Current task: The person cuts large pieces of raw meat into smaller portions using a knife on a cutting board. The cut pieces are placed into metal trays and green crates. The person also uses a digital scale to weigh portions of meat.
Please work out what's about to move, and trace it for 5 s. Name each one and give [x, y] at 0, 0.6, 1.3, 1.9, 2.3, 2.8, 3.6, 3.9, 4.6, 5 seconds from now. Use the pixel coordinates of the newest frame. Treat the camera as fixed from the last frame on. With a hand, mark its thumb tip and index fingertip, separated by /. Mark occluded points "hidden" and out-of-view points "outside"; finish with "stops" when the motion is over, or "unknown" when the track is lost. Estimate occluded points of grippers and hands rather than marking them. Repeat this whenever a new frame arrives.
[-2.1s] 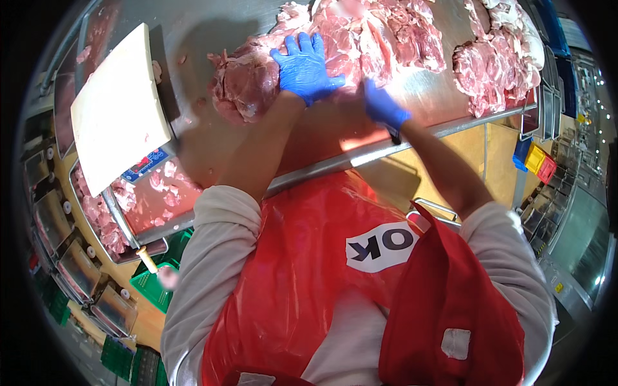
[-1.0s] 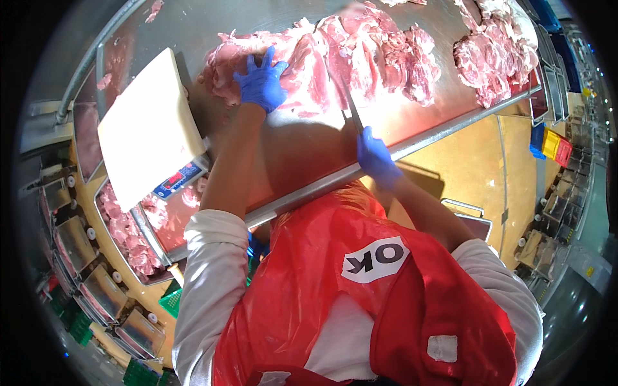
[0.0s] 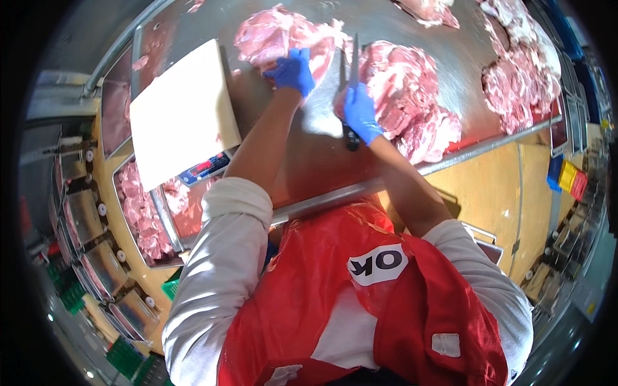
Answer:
long knife with black handle: [353, 87] [374, 62] [320, 64] [357, 70] [349, 77] [171, 30] [147, 64] [252, 74] [167, 130] [162, 163]
large rounded cut of raw meat: [288, 46] [313, 108] [307, 98] [327, 83] [343, 120] [178, 99] [150, 138] [154, 137] [145, 148] [135, 159]
broad ragged slab of raw meat: [401, 98] [442, 91] stops
left hand: [310, 73]/[304, 56] [291, 158]/[294, 137] [290, 92]/[267, 86] [307, 67]/[319, 70] [312, 109]/[331, 98] [161, 124]/[173, 91] [158, 139]/[138, 115] [130, 138]/[120, 122] [137, 146]/[123, 133] [130, 144]/[115, 137]
right hand: [350, 88]/[354, 89] [371, 60]/[371, 68] [312, 62]/[314, 71] [359, 59]/[353, 55] [351, 75]/[346, 75] [159, 41]/[163, 43] [138, 69]/[148, 72] [247, 79]/[252, 88] [172, 145]/[175, 140] [158, 170]/[170, 165]

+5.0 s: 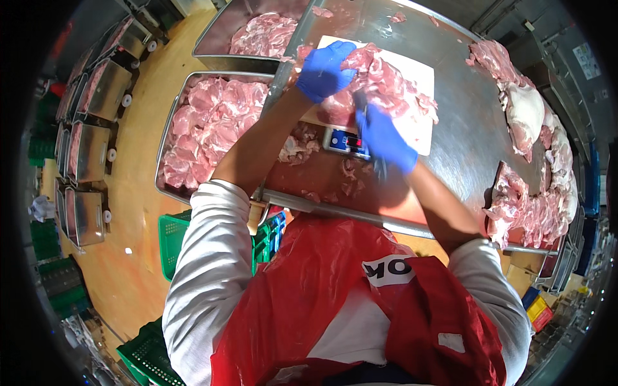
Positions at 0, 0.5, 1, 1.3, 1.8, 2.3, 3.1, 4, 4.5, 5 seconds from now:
long knife with black handle: [363, 111] [352, 159] [347, 83] [383, 163] [409, 149] [369, 121] [425, 169] [446, 87] [410, 109] [443, 126]
large rounded cut of raw meat: [372, 87] [364, 85] [364, 85] [364, 85] [364, 85] [364, 85] [364, 85] [364, 85] [382, 79] [405, 86]
thick chunk of raw meat: [333, 92] [289, 47] [289, 48] [253, 53] hidden hidden hidden hidden hidden hidden
small ragged meat scrap: hidden hidden hidden hidden hidden hidden hidden [426, 108] [439, 128] hidden
left hand: [352, 68]/[351, 48] [273, 36]/[277, 31] [276, 52]/[273, 50] [219, 37]/[226, 31] [300, 52]/[299, 39] [344, 132]/[338, 112] [311, 105]/[307, 91] [279, 18]/[264, 6] [391, 59]/[392, 45] [368, 102]/[349, 70]
right hand: [358, 113]/[361, 118] [356, 174]/[362, 169] [338, 91]/[342, 91] [389, 174]/[394, 182] [405, 161]/[407, 160] [380, 133]/[381, 129] [431, 179]/[431, 165] [439, 90]/[438, 95] [405, 105]/[399, 108] [438, 135]/[436, 140]

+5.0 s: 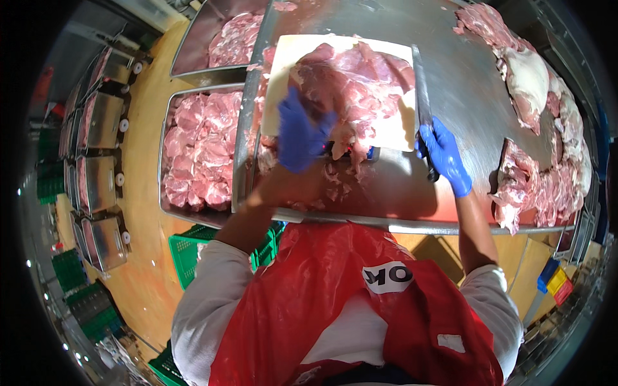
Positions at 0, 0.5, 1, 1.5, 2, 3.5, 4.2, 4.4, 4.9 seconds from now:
long knife with black handle: [425, 116] [320, 64] [356, 109] [320, 84] [423, 150] [338, 53] [355, 59] [386, 71] [325, 85]
large rounded cut of raw meat: [352, 92] [338, 72] [331, 85] [325, 77] [340, 81] [327, 85] [332, 85] [337, 82] [356, 82]
fatty meat trimming: hidden hidden [316, 130] [306, 115] [304, 146] hidden hidden hidden hidden
left hand: [331, 106]/[303, 75] [331, 97]/[321, 92] [308, 107]/[302, 109] [300, 118]/[295, 120] [300, 147]/[297, 149] [318, 96]/[299, 70] [304, 86]/[298, 60] [249, 58]/[249, 47] [341, 68]/[351, 61]
right hand: [420, 128]/[419, 132] [331, 75]/[335, 65] [366, 122]/[368, 113] [328, 89]/[342, 91] [431, 159]/[431, 149] [339, 44]/[335, 51] [353, 62]/[353, 63] [382, 92]/[390, 93] [333, 98]/[338, 92]

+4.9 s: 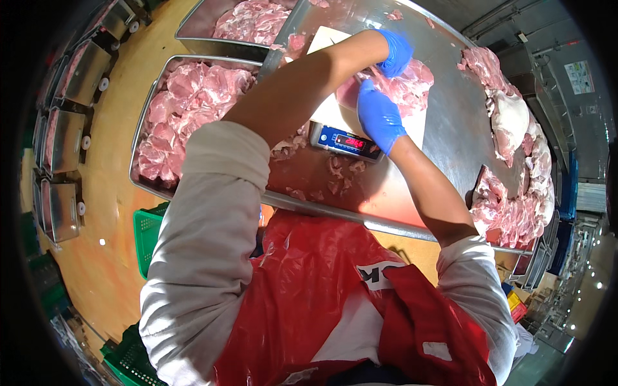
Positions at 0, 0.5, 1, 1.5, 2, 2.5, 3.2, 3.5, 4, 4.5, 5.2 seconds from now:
long knife with black handle: [359, 82] [410, 159] [367, 89] [431, 164] [390, 127] [348, 108] [444, 139] [431, 83] [396, 54] [397, 72] [426, 106]
large rounded cut of raw meat: [391, 87] [396, 89] [397, 83] [393, 92] [392, 93] [391, 89] [391, 89] [395, 93] [386, 95] [385, 93] [376, 89]
small pink meat trimming: hidden hidden hidden hidden [355, 121] [340, 139] outside hidden hidden hidden hidden
left hand: [382, 71]/[389, 68] [379, 80]/[379, 80] [359, 99]/[350, 102] [356, 114]/[351, 119] [341, 121]/[331, 124] [338, 135]/[331, 132] outside [356, 121]/[363, 70] [366, 128]/[353, 66] [360, 109]/[370, 69] [376, 76]/[372, 57]
right hand: [364, 95]/[368, 91] [421, 175]/[423, 171] [377, 111]/[382, 103] [436, 174]/[436, 165] [394, 141]/[396, 136] [361, 133]/[364, 128] [439, 152]/[441, 151] [437, 73]/[429, 76] [406, 57]/[391, 59] [395, 70]/[391, 80] [426, 99]/[413, 99]

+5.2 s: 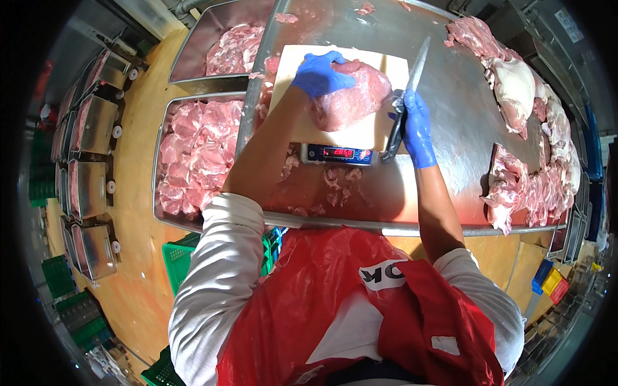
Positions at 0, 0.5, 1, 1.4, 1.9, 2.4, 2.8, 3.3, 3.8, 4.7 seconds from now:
long knife with black handle: [406, 98] [385, 98] [370, 108] [380, 106] [333, 63] [319, 84] [363, 94] [383, 118] [291, 89] [328, 104]
large rounded cut of raw meat: [348, 96] [320, 85] [336, 81] [333, 75] [330, 75] [330, 77] [330, 79] [335, 80] [327, 71] [327, 69]
thin strip of raw meat: hidden hidden hidden hidden hidden hidden hidden [303, 108] [297, 117] [293, 143]
left hand: [347, 81]/[341, 62] [298, 66]/[287, 48] [323, 70]/[331, 53] [308, 88]/[309, 67] [318, 87]/[314, 74] [307, 93]/[306, 78] [295, 101]/[294, 87] [290, 110]/[288, 98] [284, 119]/[286, 107] [284, 160]/[281, 151]
right hand: [403, 92]/[390, 95] [379, 74]/[365, 84] [376, 98]/[364, 103] [377, 116]/[378, 122] [339, 73]/[346, 72] [333, 98]/[337, 94] [370, 115]/[372, 105] [396, 125]/[395, 117] [308, 100]/[309, 91] [336, 100]/[348, 110]

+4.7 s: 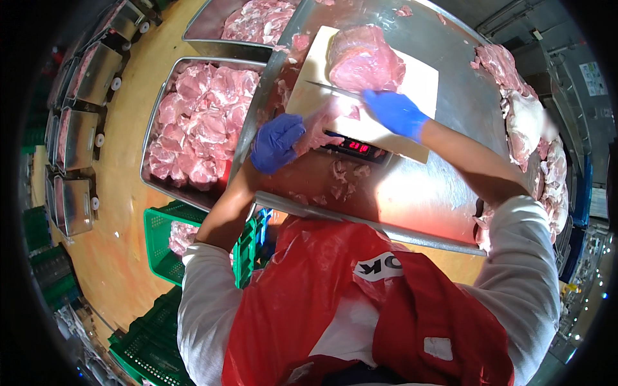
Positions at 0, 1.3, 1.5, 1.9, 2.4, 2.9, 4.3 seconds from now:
long knife with black handle: [357, 96] [476, 170] [461, 117] [403, 67] [397, 107] [390, 123] [449, 112]
large rounded cut of raw meat: [366, 61] [365, 66] [373, 69] [366, 71] [357, 79] [372, 82] [371, 73]
left hand: [304, 143]/[306, 133] [370, 38]/[349, 30] [382, 52]/[360, 33] [363, 60]/[355, 31] [344, 61]/[349, 42] [376, 69]/[388, 48] [335, 72]/[352, 49]
right hand: [369, 94]/[374, 106] [470, 174]/[464, 178] [457, 114]/[449, 118] [403, 59]/[395, 65] [397, 102]/[388, 99] [393, 123]/[384, 116] [444, 111]/[434, 108]

